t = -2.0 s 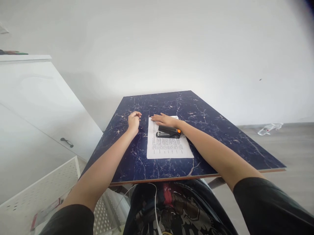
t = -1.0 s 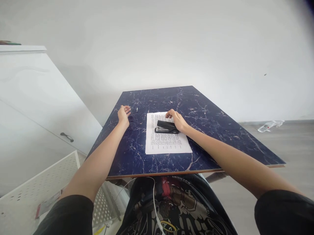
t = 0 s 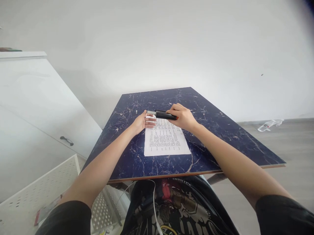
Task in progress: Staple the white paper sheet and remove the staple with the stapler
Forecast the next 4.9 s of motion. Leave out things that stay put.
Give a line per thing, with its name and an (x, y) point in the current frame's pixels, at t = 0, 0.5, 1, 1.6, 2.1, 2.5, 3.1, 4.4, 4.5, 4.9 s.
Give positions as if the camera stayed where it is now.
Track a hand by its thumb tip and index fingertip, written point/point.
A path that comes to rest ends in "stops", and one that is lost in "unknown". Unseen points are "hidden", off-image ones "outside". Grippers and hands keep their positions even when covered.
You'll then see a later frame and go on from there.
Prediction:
black stapler with orange button: (165, 116) (167, 112) (165, 126) stops
small silver staple strip: hidden hidden (156, 114) (173, 111) (179, 107) stops
small silver staple strip: (136, 112) (136, 112) hidden hidden hidden hidden (150, 116) hidden hidden hidden
left hand: (146, 108)/(151, 115) (145, 112)/(146, 112) (154, 113)/(155, 110) (145, 110)/(145, 112) (138, 116)/(139, 116) (138, 117)/(140, 117) (149, 112)/(151, 115) (154, 129)/(156, 126) (154, 129)/(156, 126) (147, 129)/(152, 125)
right hand: (168, 118)/(165, 117) (168, 117)/(167, 115) (161, 123)/(159, 114) (173, 112)/(173, 112) (180, 113)/(179, 108) (184, 112)/(182, 111) (180, 114)/(178, 114) (179, 115)/(177, 116) (179, 115)/(177, 116) (170, 117)/(167, 117)

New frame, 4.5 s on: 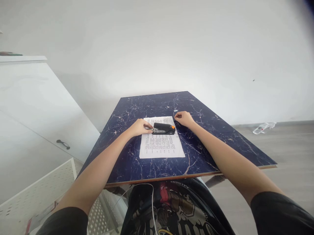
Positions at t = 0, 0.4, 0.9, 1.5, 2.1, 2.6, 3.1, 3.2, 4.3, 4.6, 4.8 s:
black stapler with orange button: (164, 129) (164, 129) (162, 128) (174, 120) (185, 119) (183, 122) (182, 125) (182, 125) (180, 122) stops
white printed paper sheets: (161, 138) (161, 138) (161, 138) (161, 138) (158, 135) (156, 129) (157, 126) (157, 126) (156, 129) stops
left hand: (152, 132)/(154, 129) (145, 132)/(150, 128) (154, 129)/(156, 128) (146, 124)/(141, 122) (144, 122)/(145, 122) (141, 116)/(142, 114) (140, 113)/(140, 110) (140, 113)/(140, 110) (141, 117)/(142, 115) stops
right hand: (176, 119)/(174, 119) (168, 121)/(165, 120) (160, 131)/(163, 129) (171, 120)/(168, 114) (182, 121)/(178, 116) (180, 127)/(174, 123) (181, 131)/(174, 127) (181, 131)/(174, 127) (176, 126)/(171, 122) (173, 119)/(176, 123) (172, 117)/(179, 122)

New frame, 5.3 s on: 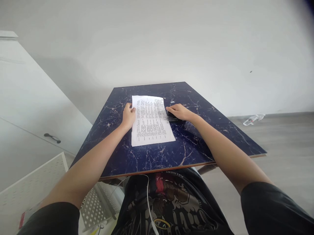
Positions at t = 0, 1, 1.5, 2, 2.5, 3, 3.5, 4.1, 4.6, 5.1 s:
black stapler with orange button: (175, 116) (174, 119) (174, 118) (181, 114) (157, 121) (157, 121) (178, 120) (185, 119) (180, 119) (128, 130)
white printed paper sheets: (151, 121) (151, 121) (150, 121) (154, 125) (155, 127) (155, 127) (174, 125) (181, 123) (177, 123) (125, 134)
left hand: (134, 108)/(135, 106) (134, 109)/(135, 106) (134, 109)/(135, 107) (138, 113)/(139, 109) (142, 117)/(145, 114) (142, 115)/(146, 114) (137, 115)/(144, 112) (137, 115)/(143, 112) (133, 110)/(138, 110) (97, 106)/(99, 105)
right hand: (165, 108)/(175, 114) (165, 111)/(170, 118) (167, 109)/(171, 117) (178, 117)/(180, 114) (154, 124)/(160, 121) (160, 129)/(156, 123) (186, 126)/(182, 125) (185, 112)/(178, 110) (167, 112)/(165, 104) (117, 121)/(118, 111)

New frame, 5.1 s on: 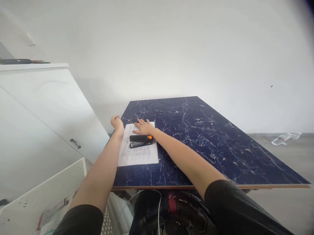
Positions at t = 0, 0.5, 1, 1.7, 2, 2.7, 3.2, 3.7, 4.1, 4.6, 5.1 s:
black stapler with orange button: (141, 140) (139, 141) (151, 141) (174, 140) (174, 140) (172, 140) (172, 140) (172, 141) (171, 140) (173, 126) (171, 128)
white printed paper sheets: (139, 145) (138, 145) (147, 145) (170, 144) stops
left hand: (117, 117)/(119, 116) (117, 116)/(119, 116) (123, 117)/(125, 116) (149, 120)/(152, 121) (153, 121)/(155, 123) (155, 122)/(157, 125) (152, 122)/(154, 124) (152, 122)/(153, 123) (152, 122)/(154, 124) (157, 119)/(162, 124) (162, 126)/(163, 126)
right hand: (133, 132)/(134, 123) (130, 136)/(123, 136) (142, 140)/(135, 138) (163, 127)/(158, 129) (181, 135)/(176, 134) (182, 139)/(172, 137) (181, 139)/(173, 139) (182, 139)/(174, 140) (174, 147)/(170, 142) (177, 128)/(169, 124) (174, 129)/(166, 127)

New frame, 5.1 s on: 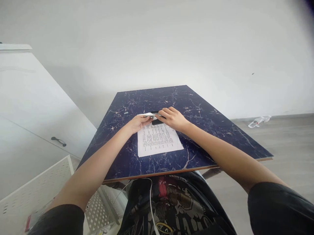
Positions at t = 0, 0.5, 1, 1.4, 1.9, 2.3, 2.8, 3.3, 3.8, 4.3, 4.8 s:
black stapler with orange button: (159, 117) (164, 114) (159, 124) stops
small silver staple strip: hidden hidden hidden hidden hidden hidden hidden (137, 110) (143, 115) hidden hidden
small silver staple strip: hidden hidden (150, 114) (157, 116) (168, 108) (179, 110) (175, 107) stops
left hand: (150, 117)/(151, 116) (144, 111)/(144, 109) (152, 115)/(151, 113) (156, 119)/(156, 118) (138, 108)/(140, 109) (128, 115)/(129, 112) (130, 115)/(132, 116) (138, 111)/(137, 112) (145, 114)/(145, 114) (145, 116)/(150, 116) (147, 122)/(150, 117)
right hand: (163, 118)/(154, 117) (165, 118)/(163, 114) (159, 129)/(160, 126) (158, 118)/(157, 115) (170, 109)/(167, 109) (182, 109)/(179, 111) (179, 111)/(174, 110) stops

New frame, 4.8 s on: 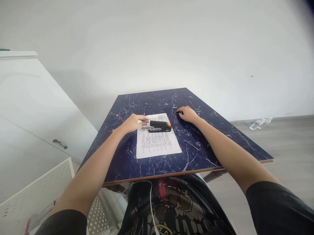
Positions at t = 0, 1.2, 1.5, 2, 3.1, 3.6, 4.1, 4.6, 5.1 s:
left hand: (147, 124)/(150, 119) (148, 130)/(149, 128) (148, 131)/(149, 128) (148, 131)/(149, 128) (149, 130)/(149, 128) (148, 123)/(148, 123) (147, 121)/(148, 120) (148, 128)/(148, 128) (149, 129)/(149, 128)

